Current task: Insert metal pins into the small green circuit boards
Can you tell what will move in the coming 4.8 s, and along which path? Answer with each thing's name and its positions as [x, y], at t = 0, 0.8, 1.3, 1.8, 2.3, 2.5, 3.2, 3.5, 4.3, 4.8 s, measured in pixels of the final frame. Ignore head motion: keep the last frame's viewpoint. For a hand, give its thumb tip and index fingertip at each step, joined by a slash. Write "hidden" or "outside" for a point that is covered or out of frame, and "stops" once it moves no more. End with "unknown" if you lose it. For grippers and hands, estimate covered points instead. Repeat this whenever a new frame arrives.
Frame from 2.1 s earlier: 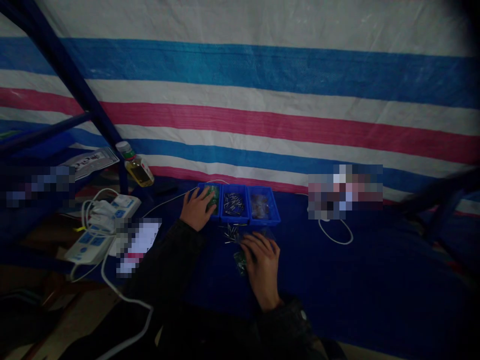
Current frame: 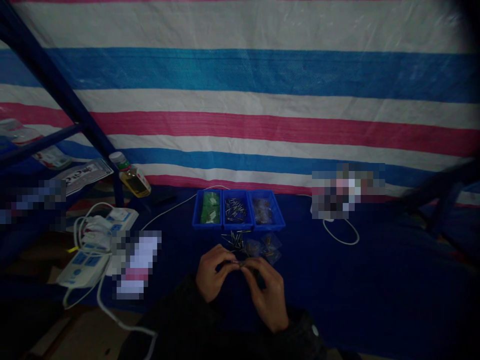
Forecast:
left hand: [240, 263]/[239, 267] [243, 269]/[243, 272] [238, 264]/[236, 269] [232, 259]/[241, 260] [235, 260]/[239, 263] [236, 261]/[234, 259] [230, 257]/[241, 255] [236, 261]/[240, 261] [229, 258]/[242, 256] [237, 263]/[238, 264]
right hand: [245, 269]/[240, 270] [248, 270]/[243, 272] [248, 268]/[248, 257] [251, 268]/[243, 261] [249, 267]/[241, 267] [248, 267]/[243, 267] [252, 266]/[243, 257] [247, 266]/[241, 265] [251, 267]/[242, 261] [248, 266]/[244, 269]

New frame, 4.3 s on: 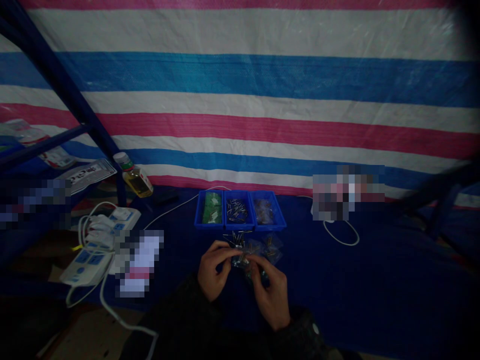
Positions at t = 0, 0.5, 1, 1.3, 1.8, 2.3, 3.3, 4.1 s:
small clear plastic bag of parts: [242, 260] [245, 262] [251, 253] [268, 243] [272, 246] [266, 246] [258, 252] [245, 262]
left hand: [232, 257]/[244, 255] [240, 261]/[241, 263] [229, 252]/[231, 252] [229, 251]/[231, 251] [229, 252]/[231, 250] [229, 251]/[232, 250] [238, 261]/[237, 245] [241, 261]/[241, 263]
right hand: [254, 266]/[245, 259] [250, 265]/[246, 268] [265, 266]/[257, 259] [277, 254]/[272, 239] [275, 253]/[277, 241] [271, 253]/[269, 250] [269, 263]/[264, 260] [246, 267]/[241, 270]

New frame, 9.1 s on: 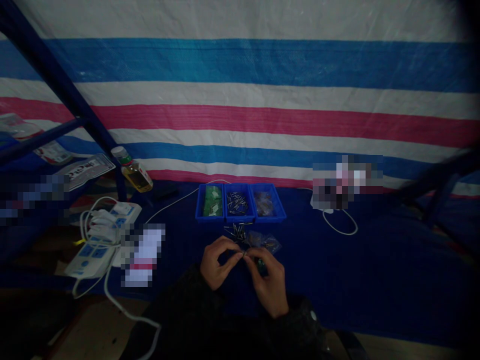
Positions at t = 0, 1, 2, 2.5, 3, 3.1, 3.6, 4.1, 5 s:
small clear plastic bag of parts: [245, 252] [245, 255] [243, 253] [244, 254] [245, 253] [245, 253] [245, 254] [244, 255] [254, 241]
left hand: [241, 254]/[243, 254] [241, 253]/[243, 253] [234, 248]/[245, 247] [242, 253]/[242, 254] [235, 249]/[247, 247] [234, 249]/[247, 246] [241, 253]/[242, 255] [237, 247]/[239, 258] [231, 243]/[236, 250]
right hand: [247, 257]/[245, 261] [251, 256]/[245, 255] [254, 257]/[246, 254] [250, 255]/[245, 256] [253, 257]/[247, 253] [256, 257]/[248, 250] [250, 257]/[246, 258] [253, 257]/[249, 253] [265, 247]/[257, 236]

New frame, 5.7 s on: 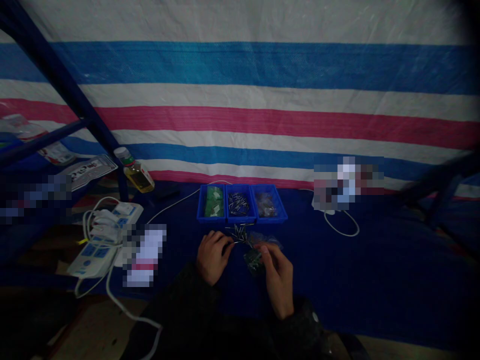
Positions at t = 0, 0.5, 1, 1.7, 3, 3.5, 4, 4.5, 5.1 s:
thin metal pin: [236, 242] [236, 240] hidden hidden [243, 256] [243, 252] [242, 256] [245, 258] [243, 254]
left hand: [234, 244]/[235, 245] [231, 242]/[234, 245] [240, 256]/[244, 253] [243, 258]/[244, 261] [240, 254]/[241, 262] [235, 249]/[236, 258] [241, 255]/[242, 263] stops
right hand: [264, 248]/[257, 248] [249, 255]/[245, 251] [245, 259]/[240, 256] [247, 258]/[245, 266] [250, 255]/[249, 268] [253, 256]/[249, 253] [248, 257]/[240, 258] [250, 253]/[251, 270] [251, 256]/[243, 256]

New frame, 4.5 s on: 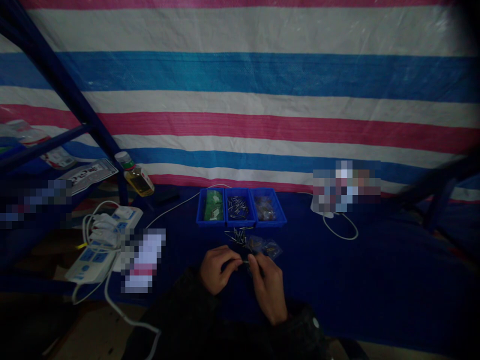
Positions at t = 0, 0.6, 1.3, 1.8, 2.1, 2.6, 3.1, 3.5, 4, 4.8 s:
right hand: [250, 258]/[252, 274] [251, 261]/[243, 260] [250, 259]/[247, 268] [252, 259]/[248, 265] [251, 259]/[251, 261] [253, 259]/[248, 264] [253, 259]/[252, 272] [249, 262]/[244, 264] [248, 261]/[243, 266] [253, 258]/[248, 265]

